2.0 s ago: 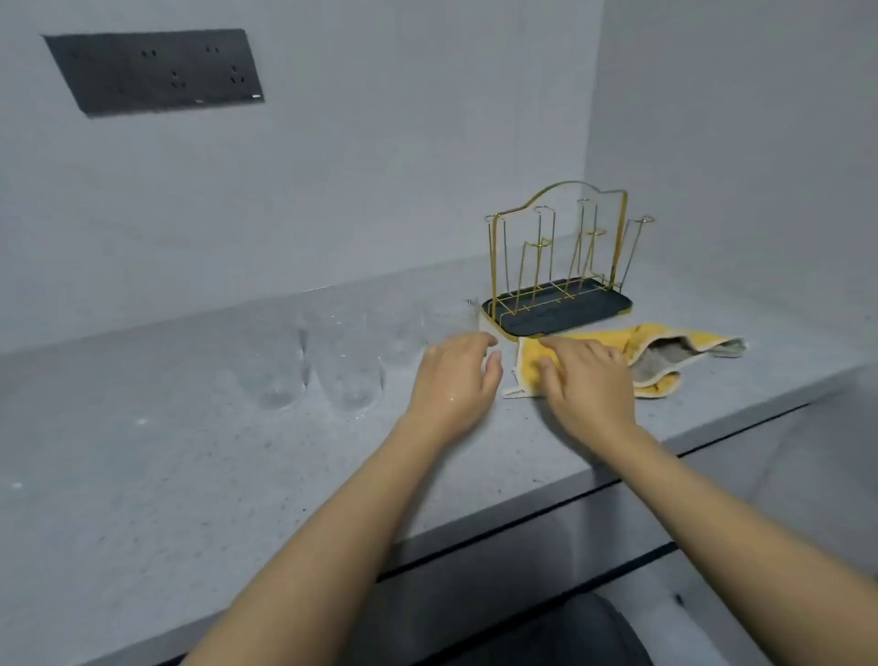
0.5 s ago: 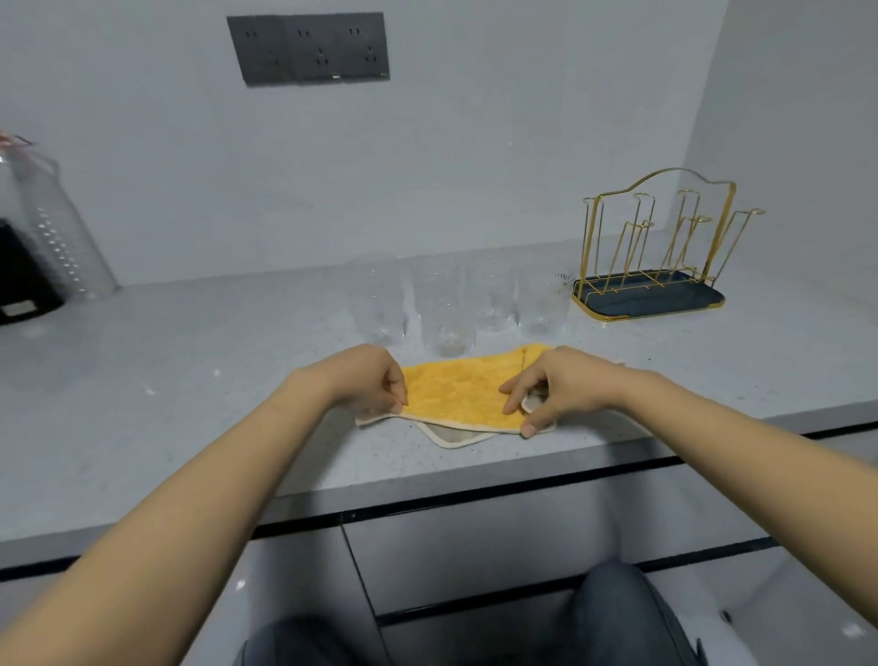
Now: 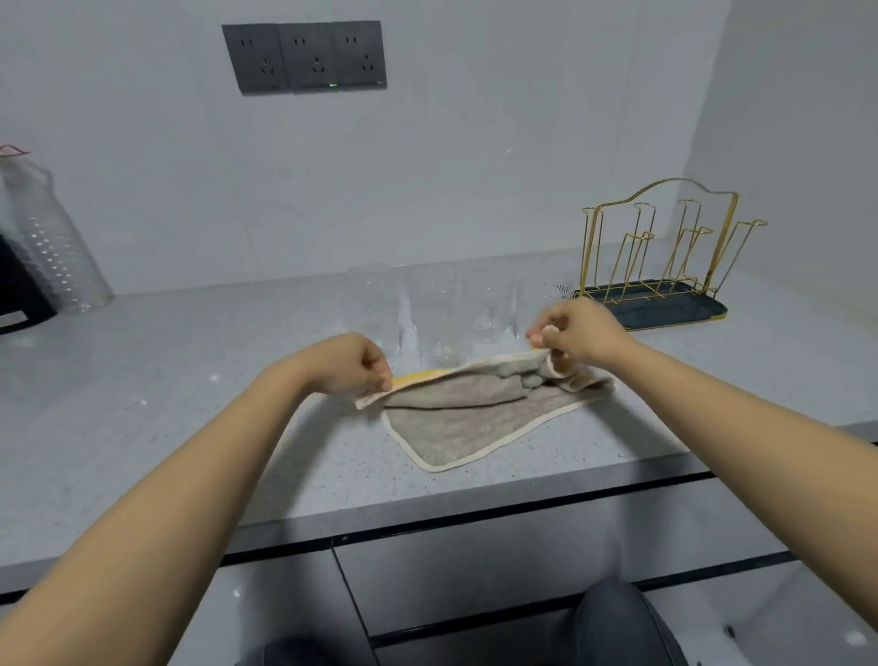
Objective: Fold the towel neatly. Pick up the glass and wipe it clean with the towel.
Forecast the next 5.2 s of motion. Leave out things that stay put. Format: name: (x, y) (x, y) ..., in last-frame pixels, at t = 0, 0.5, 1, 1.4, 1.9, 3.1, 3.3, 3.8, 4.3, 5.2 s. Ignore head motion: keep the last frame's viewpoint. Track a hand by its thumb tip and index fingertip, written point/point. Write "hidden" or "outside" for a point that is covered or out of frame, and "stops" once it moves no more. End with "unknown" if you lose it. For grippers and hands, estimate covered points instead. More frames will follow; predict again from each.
yellow and grey towel: (473, 405) (504, 393) (500, 400) (503, 414) (503, 415) (511, 410) (511, 413) (503, 418) (487, 423) (534, 382)
left hand: (386, 385)/(387, 388) (453, 426)/(453, 421) (454, 444)/(450, 428) (429, 454)/(422, 440) (442, 426)/(419, 431) (470, 425)/(460, 381) (470, 425)/(460, 381) (447, 396)/(442, 374) (415, 405)/(396, 386) (465, 328)/(429, 307)
right hand: (534, 335)/(529, 337) (582, 323)/(560, 315) (562, 377)/(578, 365) (573, 400)/(582, 386) (574, 399)/(588, 397) (584, 346)/(604, 350) (583, 359)/(601, 365) (575, 367)/(578, 347) (447, 380)/(446, 359) (518, 302)/(528, 331)

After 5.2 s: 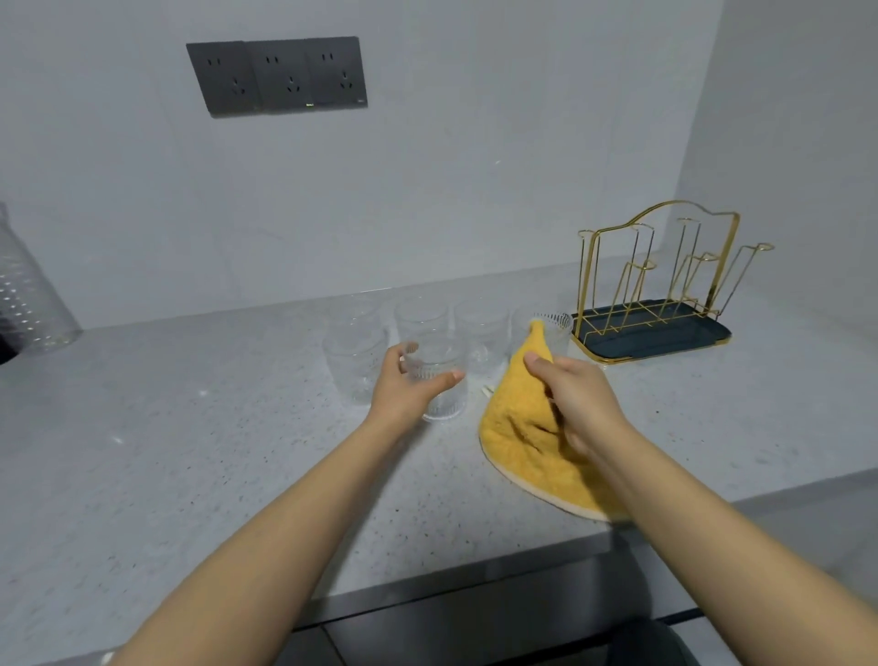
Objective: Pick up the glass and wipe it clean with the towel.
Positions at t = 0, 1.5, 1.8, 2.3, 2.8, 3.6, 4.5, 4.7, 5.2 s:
yellow and grey towel: (538, 437) (512, 458) (517, 439) (512, 451) (504, 443) (509, 449) (509, 452) (535, 436) (527, 429)
clear patterned glass: (439, 380) (491, 362) (478, 364) (488, 364) (475, 363) (486, 351) (499, 361) (494, 373) (501, 363)
left hand: (460, 372)/(420, 345) (472, 317)/(472, 331) (512, 324)/(488, 341) (494, 326)/(490, 346) (493, 313)/(478, 334) (525, 332)/(505, 346) (495, 321)/(476, 338) (524, 342)/(497, 341) (521, 357)/(503, 343)
right hand: (517, 347)/(529, 379) (528, 347)/(516, 337) (529, 318)/(502, 324) (540, 332)/(520, 327) (519, 334)/(506, 318) (537, 332)/(521, 324) (544, 337)/(535, 325) (551, 320)/(519, 336) (563, 322)/(536, 325)

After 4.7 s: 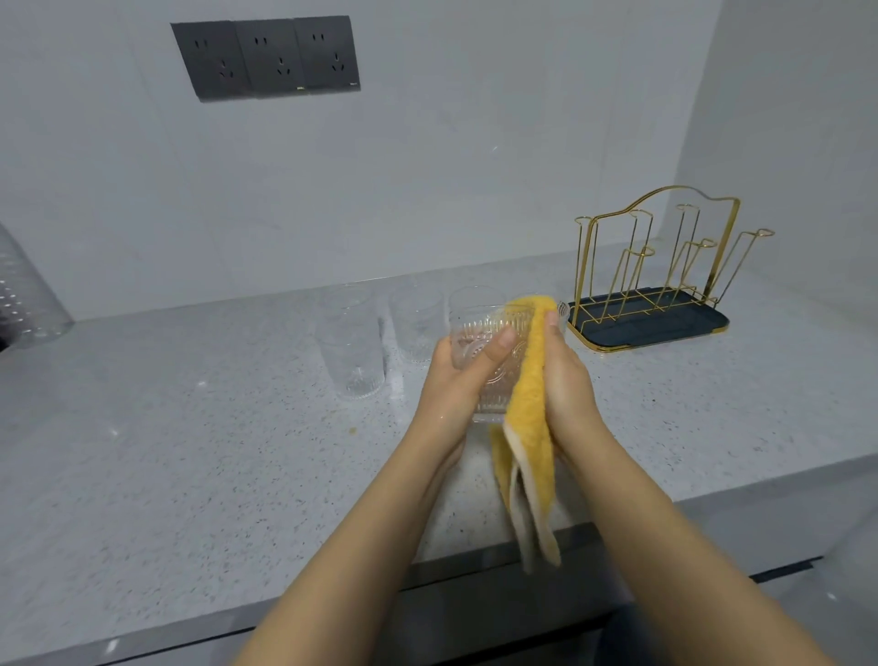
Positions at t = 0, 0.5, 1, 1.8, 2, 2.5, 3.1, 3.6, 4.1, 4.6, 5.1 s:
yellow and grey towel: (530, 426) (522, 418) (546, 430) (525, 430) (533, 463) (529, 463) (532, 454) (540, 475) (542, 482) (532, 470) (537, 455)
clear patterned glass: (488, 363) (496, 353) (481, 380) (500, 363) (500, 380) (490, 380) (488, 369) (488, 386) (495, 390) (497, 379) (499, 372)
left hand: (518, 330)/(492, 329) (516, 346)/(498, 332) (498, 362)/(502, 360) (487, 321)/(486, 334) (496, 333)/(505, 368) (491, 323)/(502, 367) (474, 320)/(494, 375) (483, 336)/(499, 369) (497, 337)/(507, 370) (494, 327)/(500, 362) (497, 337)/(502, 350)
right hand: (546, 308)/(514, 324) (559, 310)/(532, 313) (525, 302)/(494, 340) (501, 395)/(473, 367) (493, 437)/(476, 402) (489, 433)/(470, 399) (483, 414)/(461, 363) (485, 439)/(460, 397) (500, 453)/(471, 411) (493, 441)/(466, 390) (499, 421)/(475, 375)

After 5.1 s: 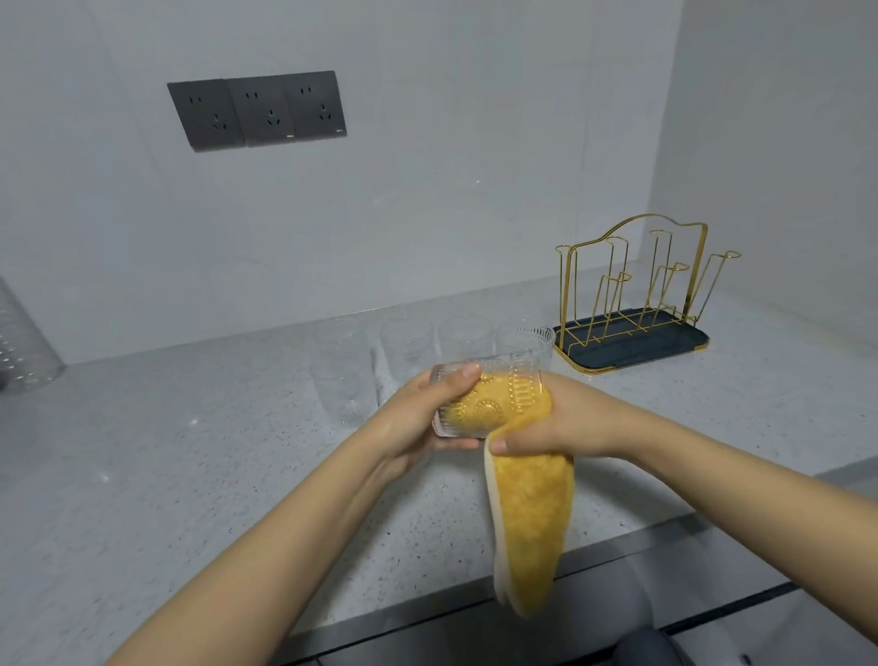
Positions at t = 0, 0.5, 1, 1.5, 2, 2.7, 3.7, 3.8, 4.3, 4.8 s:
yellow and grey towel: (528, 481) (533, 471) (566, 480) (510, 424) (509, 418) (527, 426) (521, 434) (531, 399) (546, 437) (540, 429)
clear patterned glass: (488, 400) (493, 397) (480, 451) (446, 370) (477, 372) (490, 385) (476, 395) (487, 411) (495, 424) (496, 379)
left hand: (484, 367)/(490, 378) (487, 363)/(496, 381) (507, 411)/(520, 414) (453, 323)/(456, 338) (475, 327)/(464, 341) (488, 343)/(476, 355) (483, 346)/(485, 358) (506, 368)/(502, 376) (505, 364)/(527, 388) (488, 359)/(513, 381)
right hand: (490, 448)/(465, 404) (492, 432)/(473, 398) (517, 466)/(499, 435) (505, 363)/(491, 347) (541, 363)/(507, 360) (564, 353)/(547, 348) (559, 334)/(548, 316) (549, 319)/(533, 306) (516, 321)/(531, 379) (536, 302)/(546, 356)

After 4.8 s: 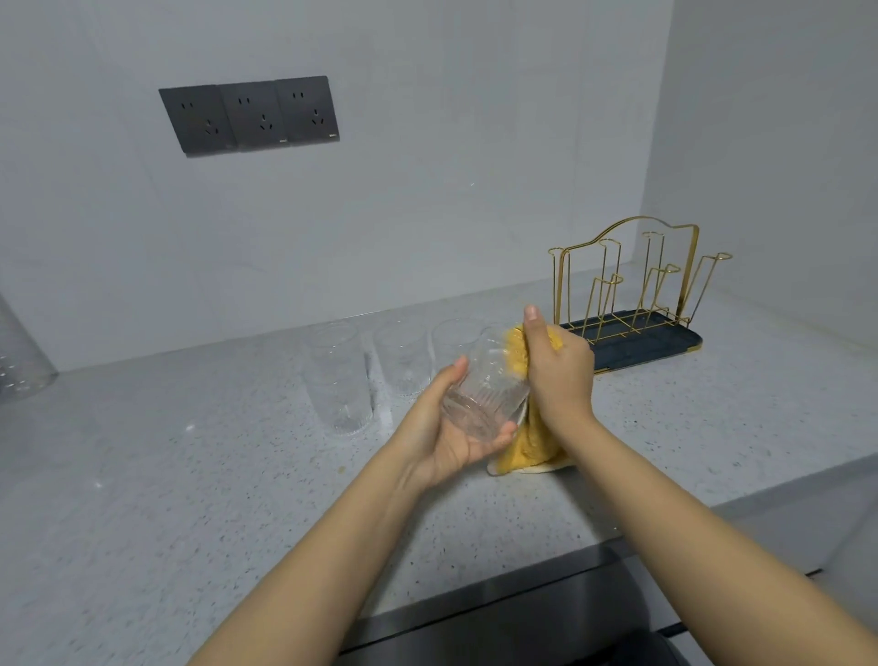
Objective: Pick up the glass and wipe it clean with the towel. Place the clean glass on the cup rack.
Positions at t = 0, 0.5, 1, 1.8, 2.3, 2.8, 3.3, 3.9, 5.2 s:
yellow and grey towel: (532, 433) (540, 420) (553, 388) (624, 369) (625, 377) (624, 326) (624, 309) (610, 301) (607, 332)
clear patterned glass: (488, 383) (500, 374) (518, 351) (584, 317) (582, 313) (590, 262) (542, 207) (555, 258) (557, 276)
left hand: (480, 364)/(506, 385) (485, 356)/(514, 372) (504, 333)/(526, 352) (604, 330)/(562, 308) (600, 311)/(554, 289) (598, 255)/(565, 256) (530, 157)/(508, 174) (583, 214)/(548, 219) (551, 225)/(543, 237)
right hand: (527, 305)/(538, 359) (539, 305)/(547, 355) (555, 283)/(560, 329) (640, 253)/(636, 303) (646, 233)/(650, 290) (650, 191)/(654, 243) (659, 189)/(655, 236) (645, 207)/(635, 253) (644, 230)/(625, 274)

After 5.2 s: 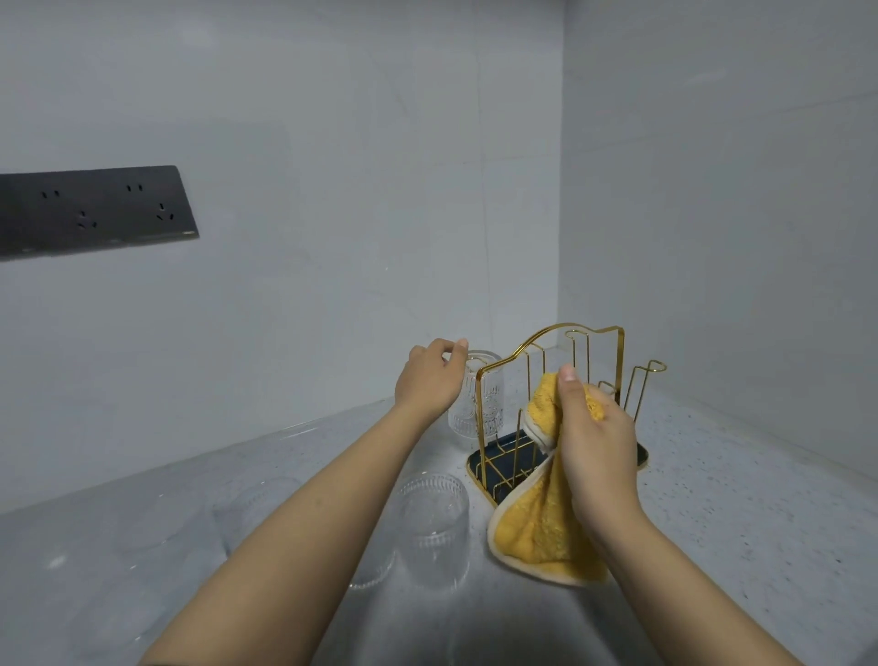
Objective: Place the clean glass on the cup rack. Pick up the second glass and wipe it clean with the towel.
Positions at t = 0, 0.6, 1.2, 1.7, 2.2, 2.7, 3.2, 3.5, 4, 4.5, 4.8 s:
yellow and grey towel: (543, 505) (537, 609) (481, 650) outside outside outside outside outside outside outside outside
clear patterned glass: (434, 529) (437, 521) (437, 527) (413, 588) (386, 577) (398, 561) (393, 557) (408, 557) (400, 556) (397, 558) (380, 550)
left hand: (461, 337)/(456, 346) (462, 548)/(428, 461) (456, 523)/(404, 465) (395, 567)/(406, 552) (331, 555)/(362, 537) (363, 563)/(370, 534) (370, 561)/(376, 536) (347, 554)/(390, 550) (416, 573)/(399, 547) (421, 606)/(386, 544) (390, 571)/(368, 528)
right hand: (571, 363)/(555, 417) (565, 452)/(532, 473) (493, 531)/(490, 479) (449, 518)/(429, 491) (391, 614)/(397, 534) (407, 576)/(418, 505) (418, 581)/(429, 508) (450, 535)/(432, 502) (436, 557)/(426, 503) (440, 552)/(426, 510) (414, 596)/(405, 533)

